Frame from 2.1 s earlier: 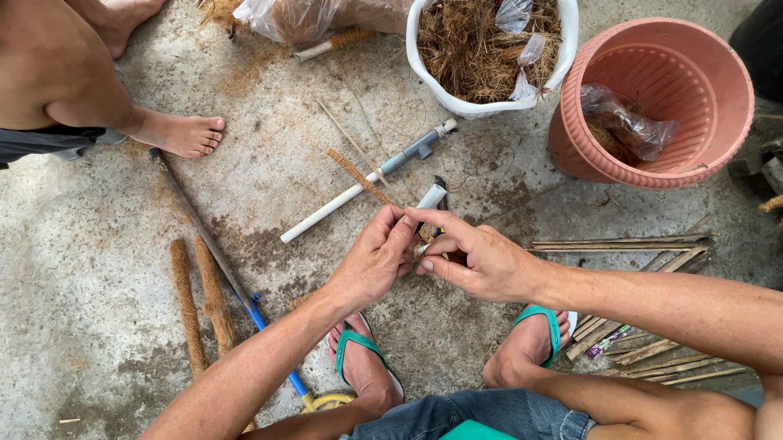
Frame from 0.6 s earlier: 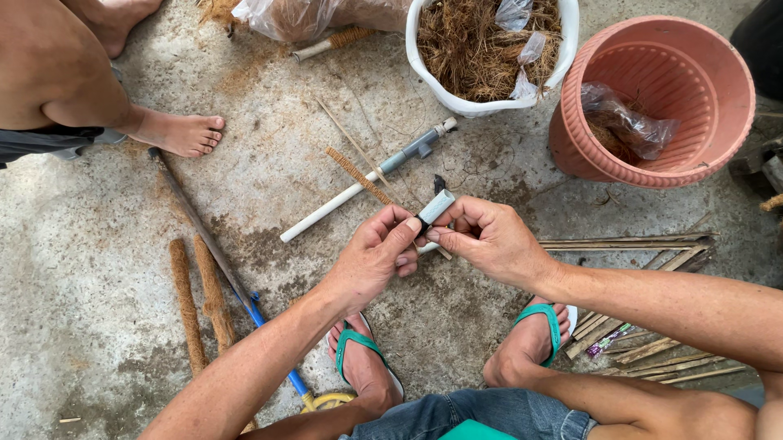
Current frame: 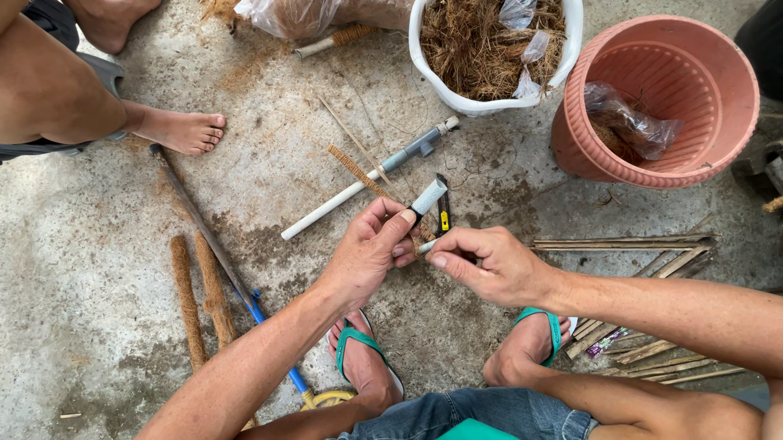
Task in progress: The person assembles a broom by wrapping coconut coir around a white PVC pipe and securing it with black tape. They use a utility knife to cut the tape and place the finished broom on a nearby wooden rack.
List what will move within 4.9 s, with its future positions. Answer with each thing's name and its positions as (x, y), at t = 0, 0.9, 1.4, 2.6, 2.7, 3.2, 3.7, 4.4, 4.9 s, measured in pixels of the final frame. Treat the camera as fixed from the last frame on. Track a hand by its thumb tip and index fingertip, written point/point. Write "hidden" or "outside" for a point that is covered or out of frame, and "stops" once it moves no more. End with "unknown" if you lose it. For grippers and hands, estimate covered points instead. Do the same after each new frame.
short gray pipe spool wound with black thread: (416, 213) (432, 263) (418, 225) (414, 222) (420, 225) (418, 227) (422, 234) (436, 266) (434, 274)
left hand: (410, 215)/(409, 220) (433, 268)/(425, 266) (413, 224)/(416, 232) (414, 228)/(409, 231) (414, 226)/(418, 235) (418, 234)/(411, 235) (423, 242)/(413, 241) (424, 265)/(420, 270) (424, 271)/(415, 274)
right hand: (439, 264)/(434, 259) (443, 233)/(446, 238) (436, 260)/(430, 259) (432, 261)/(429, 262) (434, 257)/(428, 259) (434, 257)/(438, 254) (435, 258)/(438, 261) (440, 242)/(451, 252) (440, 238)/(445, 247)

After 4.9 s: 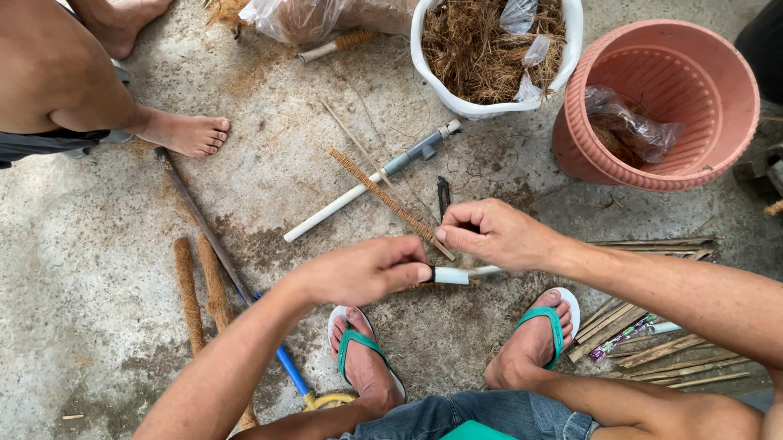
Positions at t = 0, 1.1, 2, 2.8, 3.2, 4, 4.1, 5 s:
short gray pipe spool wound with black thread: (433, 274) (415, 209) (417, 215) (419, 220) (434, 247) (430, 206) (429, 208) (421, 208)
left hand: (423, 271)/(415, 274) (413, 213)/(406, 223) (409, 210)/(407, 231) (414, 220)/(407, 225) (428, 243)/(417, 242) (421, 210)/(423, 219) (424, 217)/(425, 219) (423, 217)/(432, 223)
right hand: (439, 238)/(444, 247) (434, 261)/(437, 264) (435, 260)/(433, 264) (430, 251)/(436, 252) (442, 225)/(444, 234) (440, 227)/(440, 227) (440, 227)/(438, 225) (433, 226)/(441, 231)

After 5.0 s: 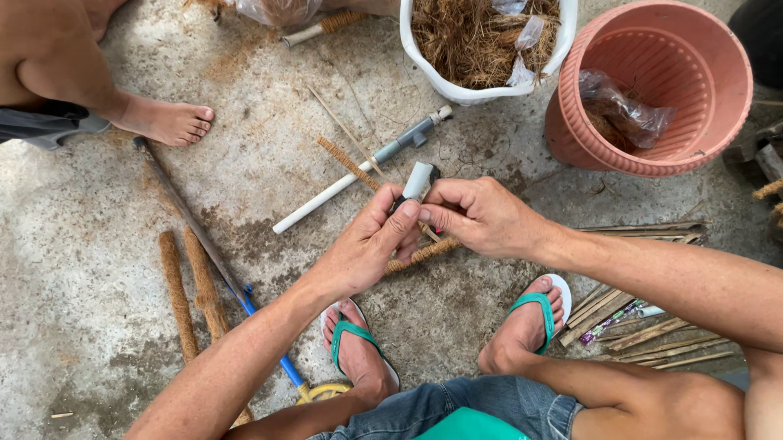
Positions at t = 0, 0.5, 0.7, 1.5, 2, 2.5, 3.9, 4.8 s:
short gray pipe spool wound with black thread: (410, 198) (366, 190) (353, 190) (371, 211) (368, 178) (341, 135) (313, 156) (372, 197)
coir-wrapped white PVC pole: (411, 258) (411, 258) (406, 255) (399, 251) (398, 270) (449, 327) (388, 275) (432, 311)
left hand: (411, 207)/(421, 213) (374, 195)/(378, 204) (368, 193)/(369, 201) (381, 217)/(376, 227) (389, 172)/(394, 192) (370, 125)/(383, 154) (338, 144)/(349, 167) (382, 213)/(375, 208)
right hand: (422, 216)/(431, 222) (442, 234)/(448, 233) (454, 240)/(461, 234) (472, 228)/(455, 218) (480, 152)/(435, 128) (467, 158)/(490, 119) (445, 169)/(448, 158) (448, 188)/(460, 199)

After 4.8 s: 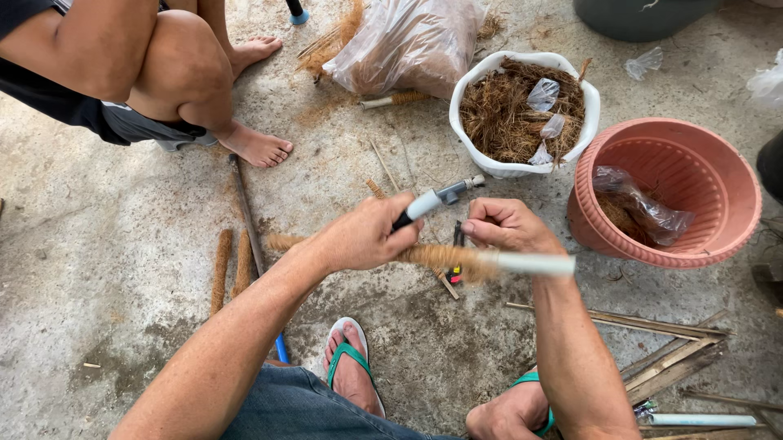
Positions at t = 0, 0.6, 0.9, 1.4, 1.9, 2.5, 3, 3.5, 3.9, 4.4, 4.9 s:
short gray pipe spool wound with black thread: (407, 215) (402, 218) (401, 203) (387, 208) (413, 243) (416, 189) (417, 196) (415, 195) (407, 185) (411, 165) (439, 187)
coir-wrapped white PVC pole: (422, 254) (371, 242) (419, 237) (360, 238) (421, 278) (446, 318) stops
left hand: (412, 228)/(408, 225) (399, 228)/(383, 222) (410, 213)/(408, 217) (386, 215)/(374, 215) (414, 251)/(404, 244) (430, 194)/(436, 204) (433, 191)/(423, 207) (431, 190)/(421, 208) (424, 180)/(421, 193) (425, 168)/(423, 169) (427, 203)/(436, 193)
right hand: (467, 227)/(476, 238) (457, 229)/(462, 249) (479, 195)/(480, 210) (417, 245)/(425, 264) (428, 238)/(438, 254) (458, 208)/(454, 224) (468, 206)/(454, 209) (451, 219)/(442, 206) (454, 221)/(445, 212) (455, 223)/(449, 218) (453, 219)/(448, 218)

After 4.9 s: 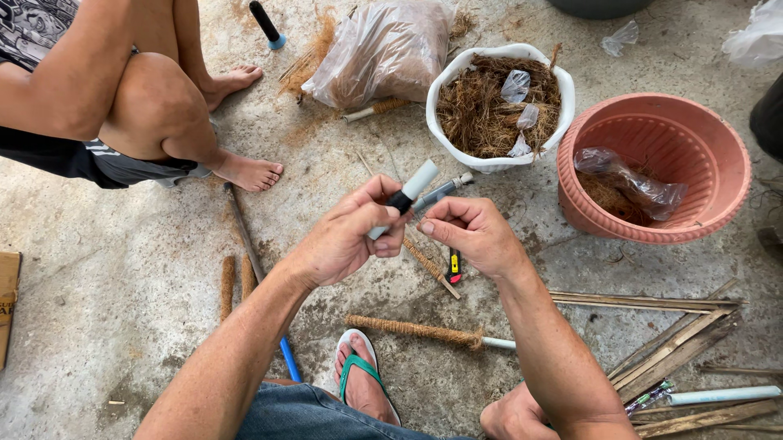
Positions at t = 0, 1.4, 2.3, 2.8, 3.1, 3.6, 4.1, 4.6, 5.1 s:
left hand: (392, 216)/(401, 205) (405, 216)/(408, 202) (400, 211)/(397, 219) (409, 216)/(398, 220) (402, 204)/(400, 226) (409, 209)/(410, 223) (409, 209)/(407, 208) (407, 213)/(406, 219) (402, 210)/(397, 221)
right hand: (428, 227)/(424, 226) (420, 215)/(420, 217) (411, 220)/(411, 223) (417, 218)/(418, 225) (414, 222)/(412, 223) (412, 221)/(411, 224) (413, 220)/(409, 221) (415, 220)/(410, 219) (446, 203)/(441, 200)

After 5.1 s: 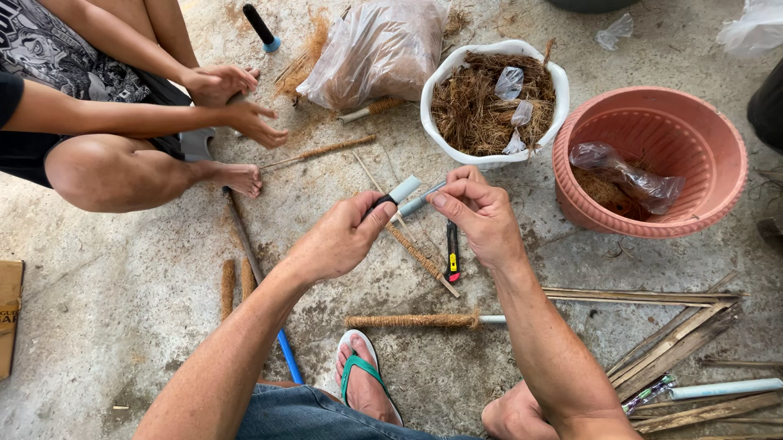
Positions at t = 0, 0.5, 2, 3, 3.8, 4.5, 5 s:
short gray pipe spool wound with black thread: (389, 202) (394, 194) (401, 201) (408, 209) (404, 218) (394, 198) (419, 249)
left hand: (394, 210)/(389, 221) (397, 199)/(396, 222) (394, 207)/(419, 221) (402, 224)/(416, 217) (411, 232)/(411, 215) (389, 207)/(409, 210) (413, 259)/(402, 243)
right hand: (438, 201)/(433, 198) (477, 198)/(467, 214) (434, 228)/(429, 218) (418, 232)/(420, 233) (416, 234)/(426, 238) (416, 237)/(416, 235) (424, 230)/(423, 229)

